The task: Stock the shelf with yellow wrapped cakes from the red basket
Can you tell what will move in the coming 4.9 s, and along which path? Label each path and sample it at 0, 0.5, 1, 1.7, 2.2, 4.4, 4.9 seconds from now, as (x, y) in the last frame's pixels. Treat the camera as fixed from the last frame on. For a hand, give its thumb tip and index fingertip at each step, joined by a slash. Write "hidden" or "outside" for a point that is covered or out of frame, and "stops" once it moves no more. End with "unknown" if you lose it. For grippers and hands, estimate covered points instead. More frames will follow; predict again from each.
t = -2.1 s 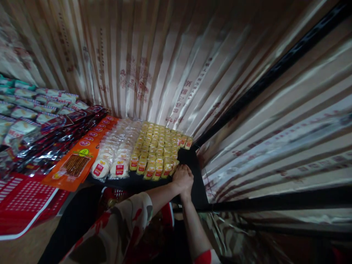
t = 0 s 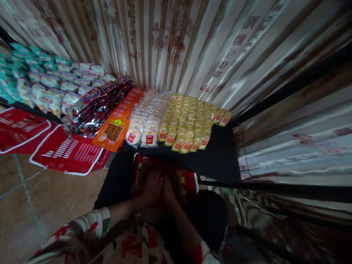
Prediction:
yellow wrapped cake: hidden hidden hidden (171, 173) (188, 161) hidden (213, 122)

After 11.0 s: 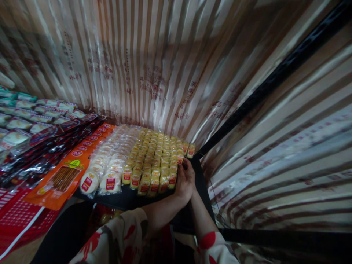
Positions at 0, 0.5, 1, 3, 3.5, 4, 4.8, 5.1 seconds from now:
yellow wrapped cake: hidden hidden hidden hidden hidden (113, 236) (132, 235) (145, 226)

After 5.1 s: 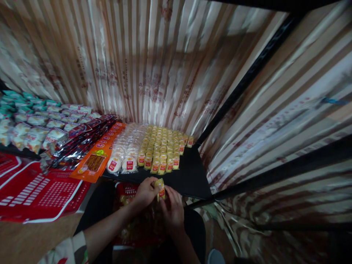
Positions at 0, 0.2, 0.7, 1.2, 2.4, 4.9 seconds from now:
yellow wrapped cake: (160, 189) (170, 185) (187, 171) (187, 156) (183, 153) (182, 153)
left hand: (159, 186)/(159, 183) (169, 183)/(169, 178) (187, 172)/(185, 166) (189, 169)/(190, 161) (186, 171)/(187, 167) unknown
right hand: (162, 198)/(164, 187) (168, 194)/(173, 182) (186, 179)/(189, 173) (187, 160)/(191, 157) (184, 157)/(185, 155) unknown

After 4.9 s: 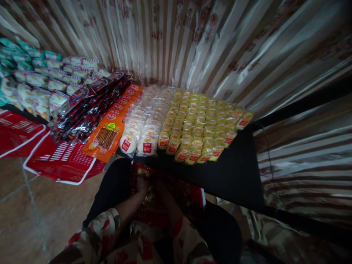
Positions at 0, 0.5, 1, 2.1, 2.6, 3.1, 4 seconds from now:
yellow wrapped cake: hidden hidden hidden (167, 198) (200, 203) (246, 172) (234, 149)

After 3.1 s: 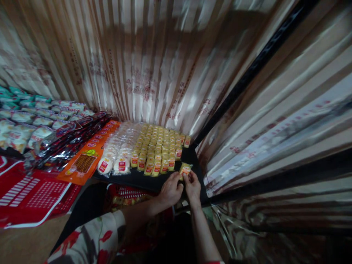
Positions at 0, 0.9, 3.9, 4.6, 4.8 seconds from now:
yellow wrapped cake: (185, 171) (179, 159) stops
yellow wrapped cake: hidden hidden hidden (151, 204) (164, 197)
left hand: (180, 186)/(183, 175) (183, 176)/(183, 167) (122, 213)/(127, 210) (147, 203)/(150, 197) (159, 197)/(161, 190)
right hand: (184, 173)/(187, 169) (179, 161)/(181, 157) (132, 218)/(131, 213) (151, 209)/(152, 201) (164, 202)/(165, 194)

